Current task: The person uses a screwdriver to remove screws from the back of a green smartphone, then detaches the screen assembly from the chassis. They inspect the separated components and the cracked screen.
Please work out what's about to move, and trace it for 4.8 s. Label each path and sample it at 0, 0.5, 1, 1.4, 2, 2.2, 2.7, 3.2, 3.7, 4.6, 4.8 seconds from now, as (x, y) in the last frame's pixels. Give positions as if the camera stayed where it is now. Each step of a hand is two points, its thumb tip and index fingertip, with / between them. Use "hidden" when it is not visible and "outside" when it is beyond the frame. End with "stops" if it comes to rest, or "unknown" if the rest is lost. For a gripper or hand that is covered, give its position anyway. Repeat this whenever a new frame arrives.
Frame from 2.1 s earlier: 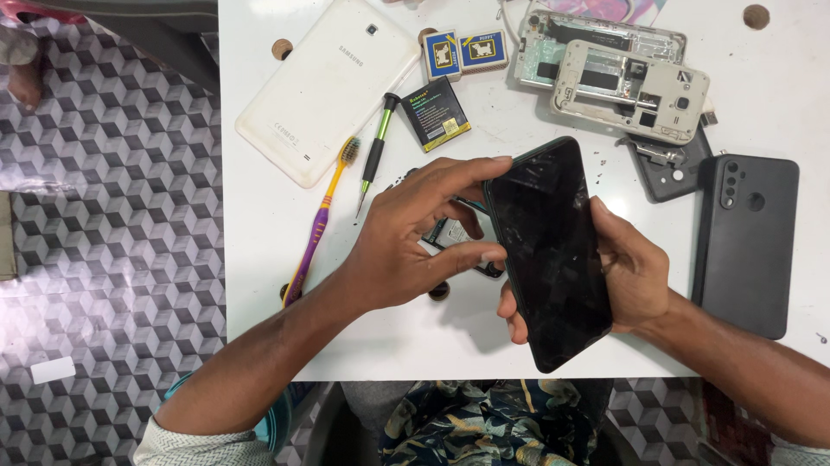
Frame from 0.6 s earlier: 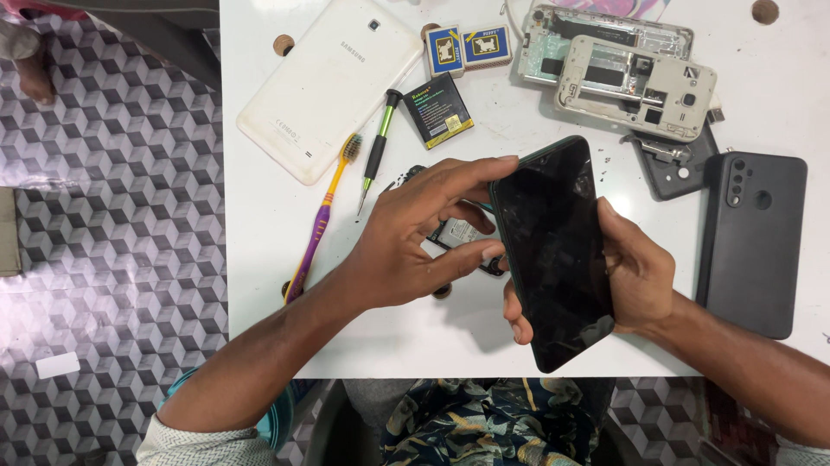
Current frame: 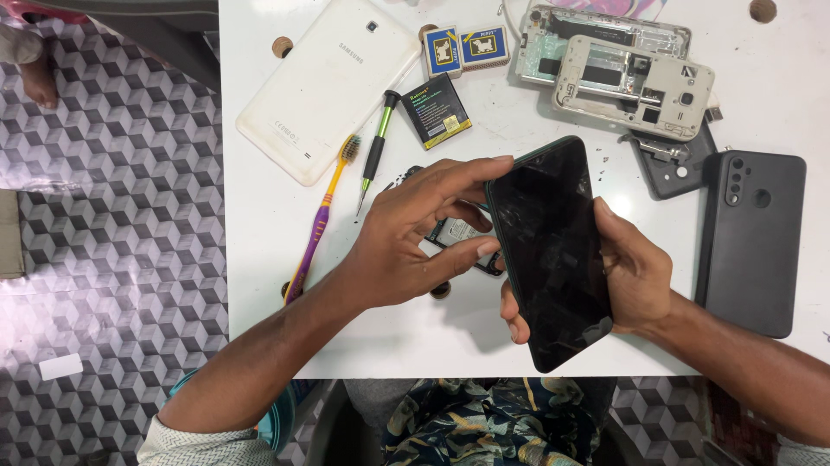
green smartphone with black screen: (549, 252) (547, 251) (545, 249) (547, 242) (566, 222) (573, 225) (566, 220) (567, 228) (565, 226) (574, 259) (567, 263)
left hand: (495, 250)/(500, 166) (494, 248)/(499, 167) (492, 247)/(498, 166) (486, 234)/(494, 155) (442, 170)/(440, 103) (440, 168)/(436, 101) (439, 168)/(438, 103) (436, 168)/(436, 103) (440, 168)/(439, 104) (513, 260)/(520, 164) (513, 262)/(518, 171)
right hand: (600, 200)/(504, 241) (600, 199)/(503, 232) (600, 198)/(504, 228) (610, 198)/(501, 232) (636, 208)/(504, 200) (651, 216)/(514, 198) (627, 235)/(511, 196) (638, 239)/(511, 204) (627, 215)/(512, 200) (632, 206)/(512, 256) (628, 211)/(513, 257)

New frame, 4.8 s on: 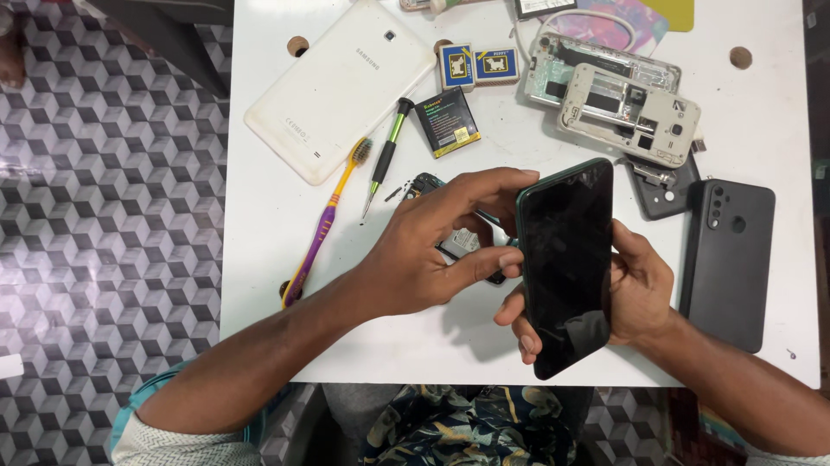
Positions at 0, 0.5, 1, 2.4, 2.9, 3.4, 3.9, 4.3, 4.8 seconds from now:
left hand: (518, 263)/(530, 175) (517, 260)/(526, 177) (517, 266)/(528, 173) (515, 268)/(520, 183) (512, 256)/(519, 180) (513, 265)/(516, 186) (516, 268)/(523, 188) stops
right hand: (620, 221)/(510, 261) (618, 219)/(507, 261) (621, 217)/(519, 249) (611, 219)/(515, 250) (604, 217)/(517, 253) (600, 218)/(516, 261) (608, 221)/(526, 275) (608, 221)/(524, 270) (612, 225)/(523, 259)

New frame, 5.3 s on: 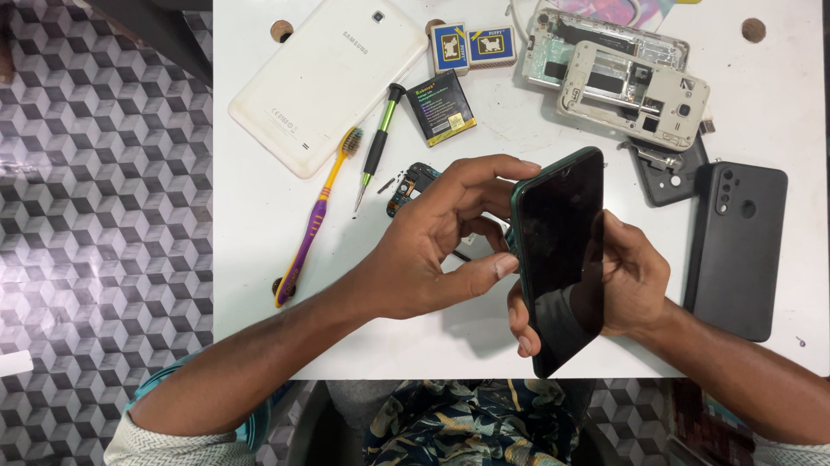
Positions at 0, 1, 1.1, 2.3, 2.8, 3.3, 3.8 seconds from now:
green smartphone with black screen: (560, 259) (556, 256) (559, 244) (536, 201) (533, 211) (534, 222) (535, 225)
left hand: (507, 265)/(522, 176) (499, 257)/(520, 171) (485, 234)/(507, 150) (446, 209)/(471, 206) (438, 215)/(459, 212) (438, 221)/(460, 220) (441, 222)/(463, 225)
right hand: (610, 214)/(517, 250) (609, 215)/(507, 246) (616, 214)/(502, 235) (619, 231)/(543, 185) (618, 249)/(562, 198) (611, 258)/(573, 188) (610, 262)/(569, 192)

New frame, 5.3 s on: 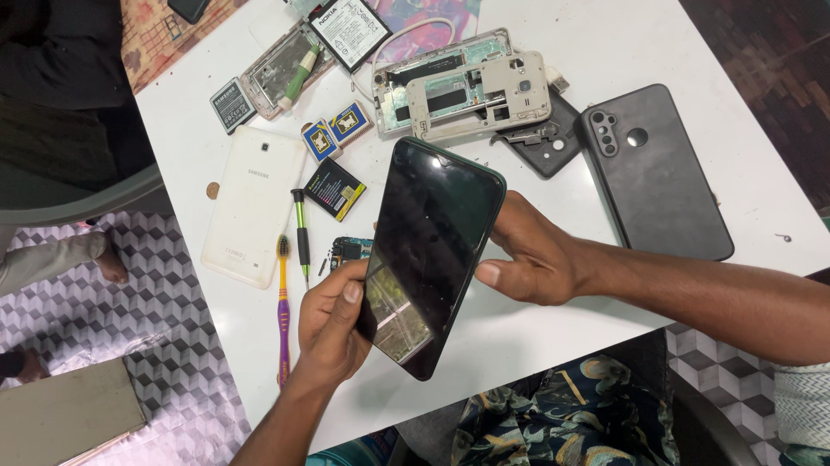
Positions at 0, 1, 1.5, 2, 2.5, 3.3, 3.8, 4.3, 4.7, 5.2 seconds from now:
green smartphone with black screen: (429, 255) (432, 256) (432, 257) (433, 258) (432, 259) (432, 259) (433, 260) (435, 258) (434, 247) (430, 209)
left hand: (352, 287)/(391, 272) (358, 284)/(396, 269) (356, 284)/(396, 271) (360, 285)/(397, 270) (359, 286)/(398, 272) (362, 285)/(399, 270) (362, 286)/(399, 272) (364, 286)/(401, 271) (365, 283)/(400, 264) (386, 272)/(394, 234)
right hand: (486, 270)/(432, 221) (476, 273)/(450, 132) (478, 271)/(439, 140) (478, 270)/(438, 136) (477, 272)/(436, 139) (476, 271)/(435, 135) (479, 272)/(431, 142) (480, 269)/(437, 139) (494, 257)/(436, 123) (487, 153)/(420, 162)

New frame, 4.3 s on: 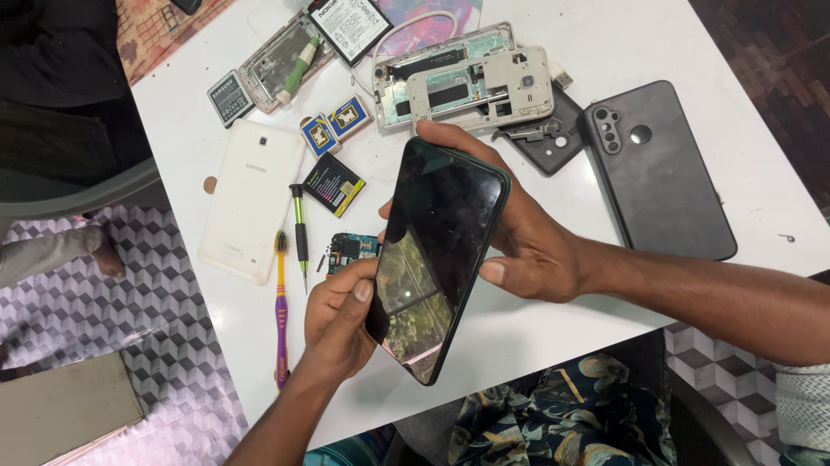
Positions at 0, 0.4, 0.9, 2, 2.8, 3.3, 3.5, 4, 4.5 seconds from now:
green smartphone with black screen: (436, 258) (435, 247) (431, 208) (433, 224) (435, 223) (430, 226) (434, 205) (451, 178) (467, 168)
left hand: (362, 286)/(399, 270) (363, 282)/(399, 264) (385, 272)/(394, 233) (405, 289)/(365, 214) (404, 286)/(377, 222) (401, 295)/(370, 215) (391, 278)/(386, 211) (414, 272)/(432, 225) (373, 255)/(389, 237)
right hand: (484, 269)/(440, 137) (500, 257)/(440, 121) (491, 153)/(421, 161) (490, 147)/(412, 180) (495, 144)/(420, 182) (492, 157)/(423, 167) (499, 148)/(423, 164) (511, 138)/(413, 174) (512, 142)/(422, 163)

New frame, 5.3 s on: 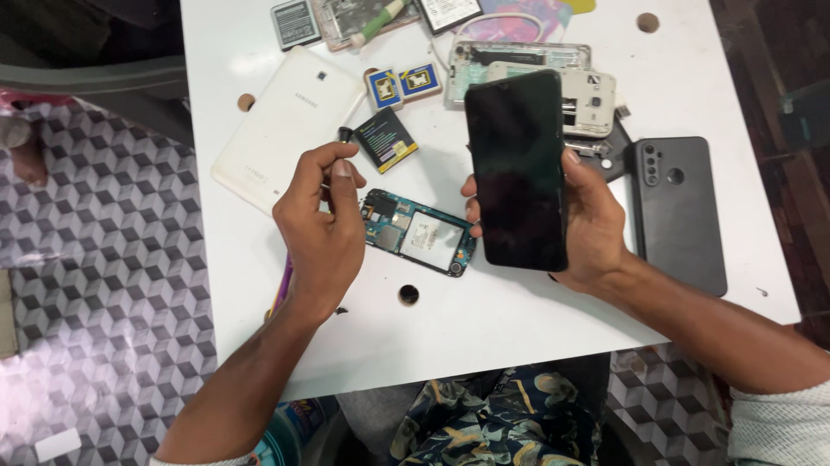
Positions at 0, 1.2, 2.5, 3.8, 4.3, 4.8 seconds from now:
green smartphone with black screen: (517, 171) (497, 230) (490, 236) (494, 237) (530, 215) (514, 213)
left hand: (341, 163)/(352, 148) (428, 233)/(421, 157) (438, 248)/(417, 176) (438, 239)/(417, 174) (436, 241)/(418, 211) (445, 221)/(449, 190)
right hand: (565, 148)/(479, 158) (536, 181)/(457, 227) (536, 193)/(479, 263) (541, 193)/(482, 255) (568, 189)/(497, 202) (540, 201)/(515, 187)

